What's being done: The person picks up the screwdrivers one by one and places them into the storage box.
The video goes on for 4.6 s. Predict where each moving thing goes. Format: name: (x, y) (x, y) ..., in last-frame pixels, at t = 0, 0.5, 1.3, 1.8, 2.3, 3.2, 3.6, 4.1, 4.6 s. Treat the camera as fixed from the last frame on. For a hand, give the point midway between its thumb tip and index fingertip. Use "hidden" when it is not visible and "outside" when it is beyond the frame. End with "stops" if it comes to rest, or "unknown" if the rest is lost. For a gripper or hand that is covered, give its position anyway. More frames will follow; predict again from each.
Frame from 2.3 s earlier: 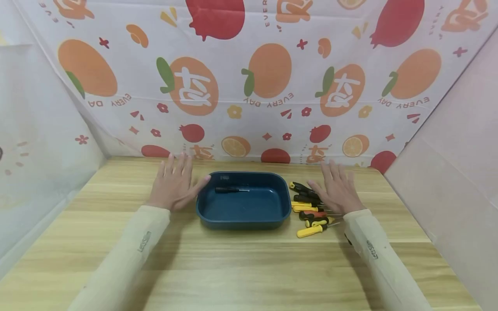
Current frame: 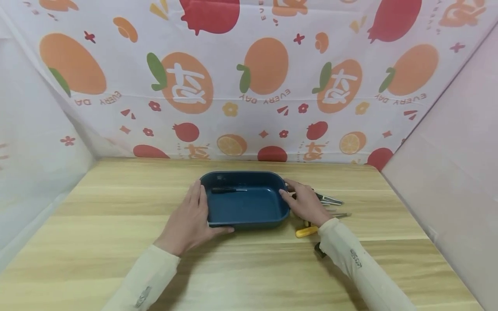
small black and yellow screwdriver: hidden hidden (320, 196) (319, 196) (319, 190) (268, 169) (244, 170) (229, 184) (225, 191)
right hand: (269, 185) (298, 185) (308, 197) (309, 198) (308, 193) (257, 173) (233, 175) (218, 187) (215, 194)

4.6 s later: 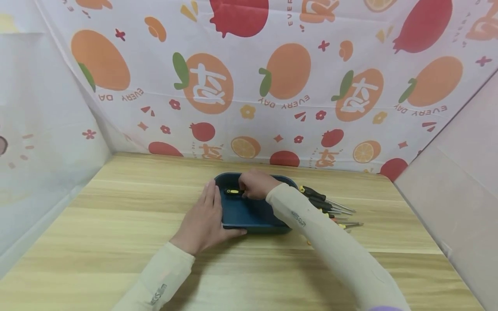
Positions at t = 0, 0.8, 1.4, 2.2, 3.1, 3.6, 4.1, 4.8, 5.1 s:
large black screwdriver with yellow cap: (322, 196) (322, 196) (322, 196) (322, 196) (322, 196) (322, 196) (323, 195) (325, 190) (320, 183)
right hand: (229, 195) (225, 200) (228, 192) (270, 170) (308, 190) (311, 197) (310, 197) (312, 193) (306, 186)

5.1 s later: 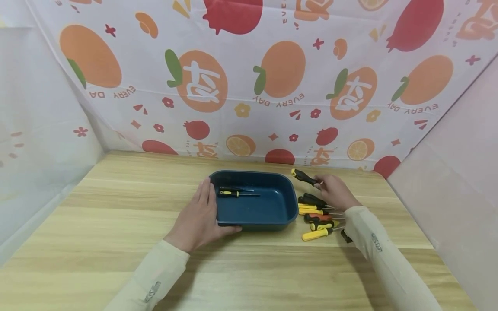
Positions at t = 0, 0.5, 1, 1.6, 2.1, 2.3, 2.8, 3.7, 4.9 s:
large black screwdriver with yellow cap: (314, 182) (289, 173) (259, 176) (242, 190) (242, 196) (242, 198) stops
right hand: (301, 185) (276, 176) (247, 178) (230, 192) (228, 198) (229, 198) (229, 201) (230, 198) (303, 181)

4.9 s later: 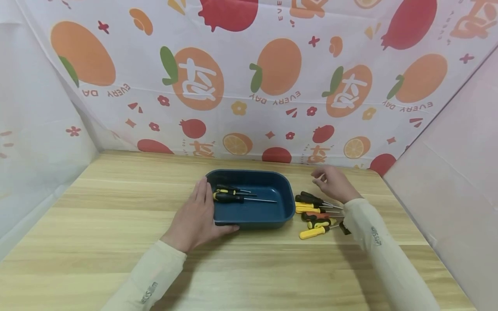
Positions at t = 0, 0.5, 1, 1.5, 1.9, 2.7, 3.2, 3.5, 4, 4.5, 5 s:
small black screwdriver: (316, 200) (316, 200) (316, 198) (313, 197) (307, 190) (283, 169) (250, 178) (238, 189) (228, 205) stops
right hand: (300, 180) (307, 196) (306, 198) (302, 198) (296, 193) (272, 173) (241, 182) (229, 191) (218, 205) (218, 207) (221, 210)

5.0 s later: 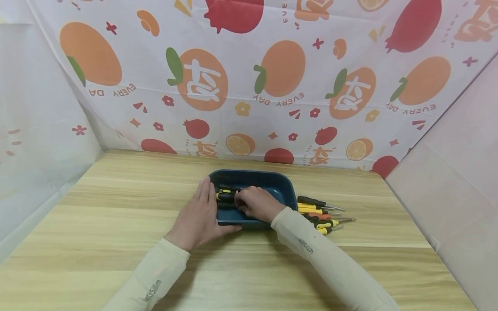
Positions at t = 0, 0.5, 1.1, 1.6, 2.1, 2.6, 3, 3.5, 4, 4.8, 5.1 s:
small black screwdriver: (317, 202) (317, 202) (317, 202) (317, 202) (317, 202) (317, 202) (317, 202) (319, 203) (319, 202) (307, 185) (290, 182)
right hand: (224, 210) (225, 205) (225, 207) (244, 192) (279, 181) (307, 195) (310, 206) (310, 207) (310, 205) (296, 190) (279, 186)

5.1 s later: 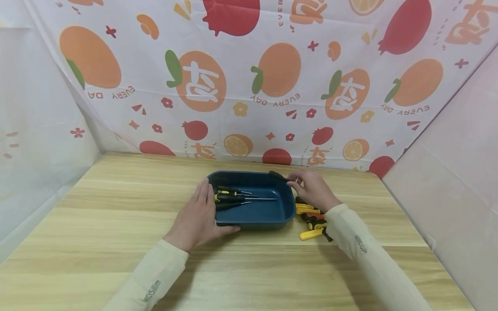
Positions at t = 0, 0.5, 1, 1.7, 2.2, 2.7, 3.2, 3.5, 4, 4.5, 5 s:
small black screwdriver: (285, 180) (260, 180) (242, 198) (230, 208) stops
right hand: (274, 183) (252, 185) (233, 199) (222, 209) (222, 210) (224, 208) (248, 182) (275, 174) (300, 188) (306, 202) (305, 205)

